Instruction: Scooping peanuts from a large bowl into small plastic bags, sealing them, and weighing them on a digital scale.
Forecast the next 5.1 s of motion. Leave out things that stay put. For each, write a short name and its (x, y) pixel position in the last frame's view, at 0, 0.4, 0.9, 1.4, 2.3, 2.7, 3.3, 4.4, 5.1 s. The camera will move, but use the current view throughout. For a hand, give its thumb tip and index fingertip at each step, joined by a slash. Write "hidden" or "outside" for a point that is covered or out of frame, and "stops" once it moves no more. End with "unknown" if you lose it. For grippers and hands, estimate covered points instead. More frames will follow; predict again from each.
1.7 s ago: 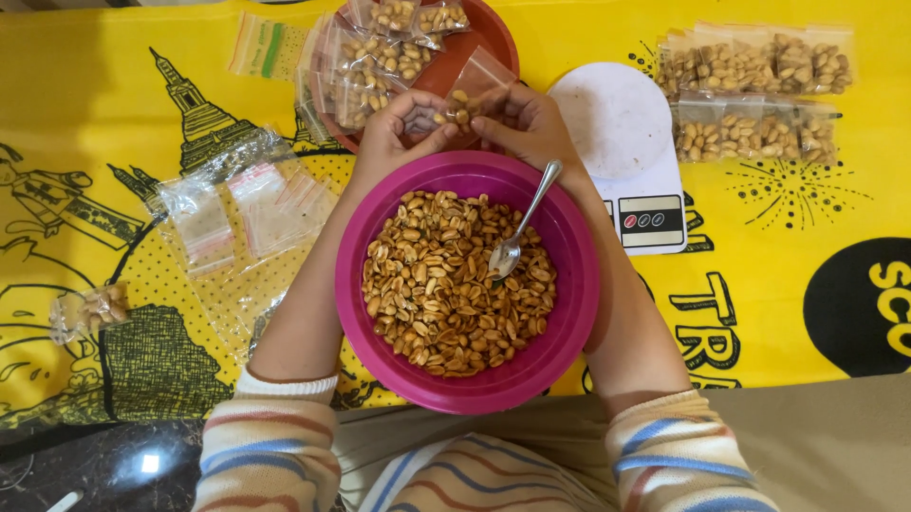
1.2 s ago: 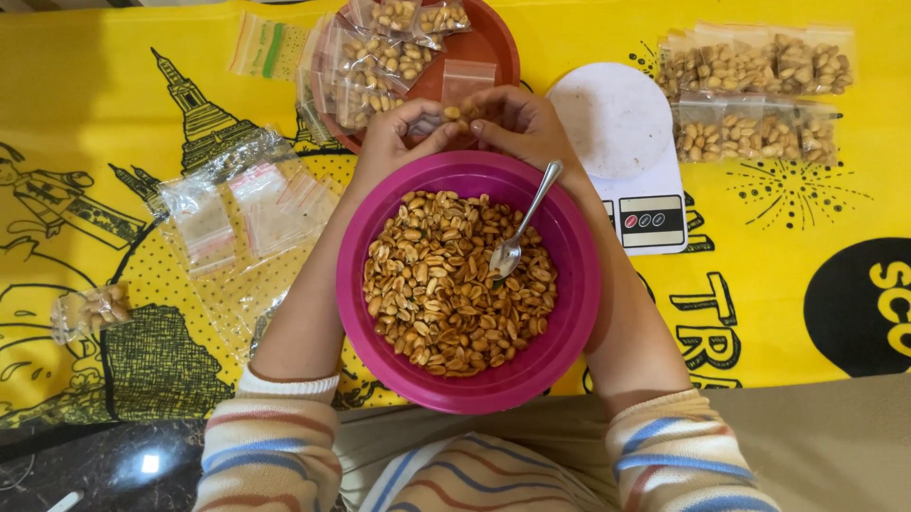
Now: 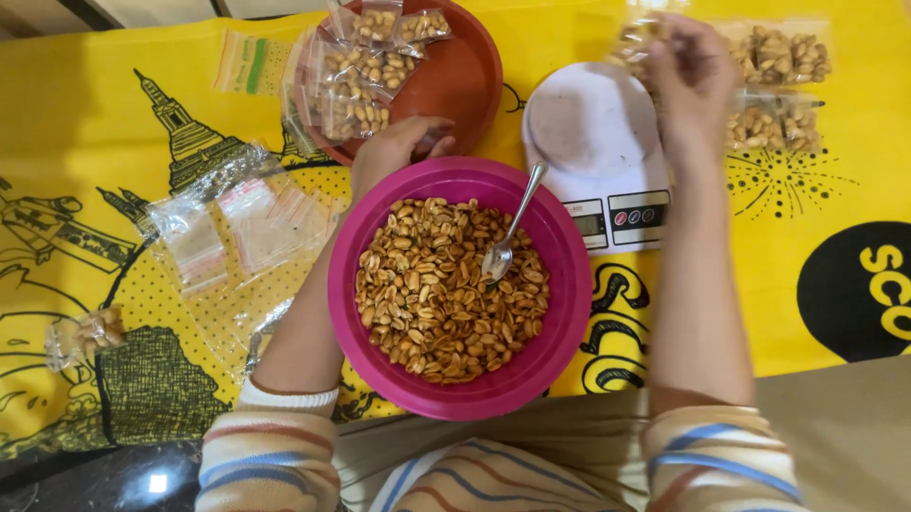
small zip bag of peanuts: (639, 41) (782, 101) (788, 122) (789, 122) (781, 118) stops
small zip bag of peanuts: (354, 115) (354, 115) (354, 115) (354, 115) (356, 112) (365, 116) (420, 126) (501, 121) (605, 121)
left hand: (454, 142)/(452, 125) (455, 137)/(453, 130) (454, 139)/(453, 131) (452, 141)/(451, 135) (351, 107)/(331, 88) (351, 119)/(339, 99) (404, 111)/(390, 75) (440, 124)/(454, 99) (436, 116)/(449, 100)
right hand: (648, 43)/(658, 19) (801, 106)/(815, 98) (796, 114)/(794, 115) (775, 118)/(773, 112) (799, 97)/(797, 91) (794, 96)/(792, 85) (633, 128)/(603, 123) (640, 113)/(534, 130) (693, 97)/(652, 94)

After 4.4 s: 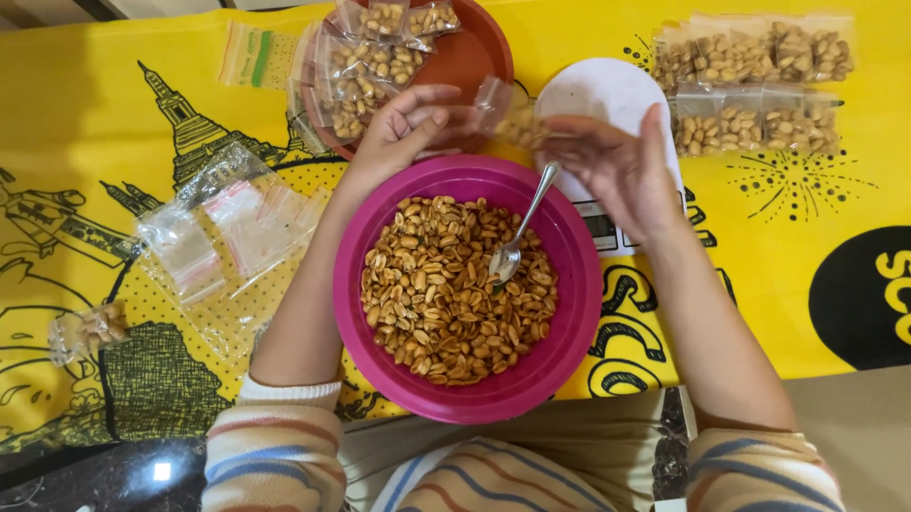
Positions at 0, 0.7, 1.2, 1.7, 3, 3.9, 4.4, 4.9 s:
small zip bag of peanuts: (512, 118) (619, 119) (619, 119) (619, 119) (608, 140) (617, 146) (624, 139) (524, 183)
left hand: (450, 120)/(464, 95) (446, 112)/(459, 95) (446, 112)/(459, 96) (445, 114)/(460, 96) (441, 114)/(457, 97) (424, 106)/(440, 89) (464, 138)/(480, 102) (559, 221)/(539, 137)
right hand: (657, 112)/(546, 128) (713, 95)/(668, 91) (715, 91)/(675, 95) (677, 106)/(668, 100) (590, 156)/(599, 133) (587, 198)/(607, 153) (668, 113)/(670, 119) (550, 172)/(559, 176)

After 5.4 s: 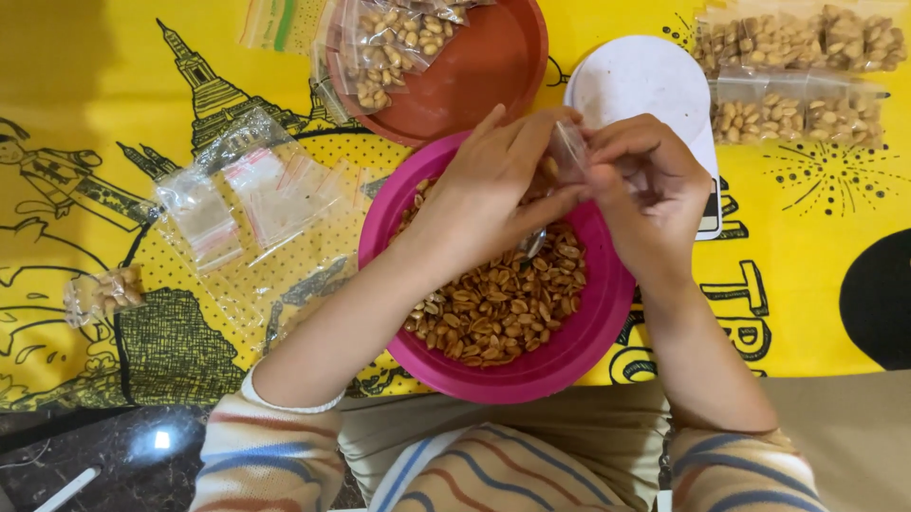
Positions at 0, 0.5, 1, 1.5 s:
small zip bag of peanuts: (559, 156) (517, 134) (511, 124) (513, 124)
metal spoon: (541, 228) (547, 201) (549, 176) (545, 183)
left hand: (588, 198)/(577, 129) (560, 156)/(546, 73) (541, 140)/(543, 71) (544, 140)/(542, 68)
right hand: (595, 162)/(595, 165) (563, 157)/(569, 127) (585, 156)/(589, 149) (569, 169)/(550, 175)

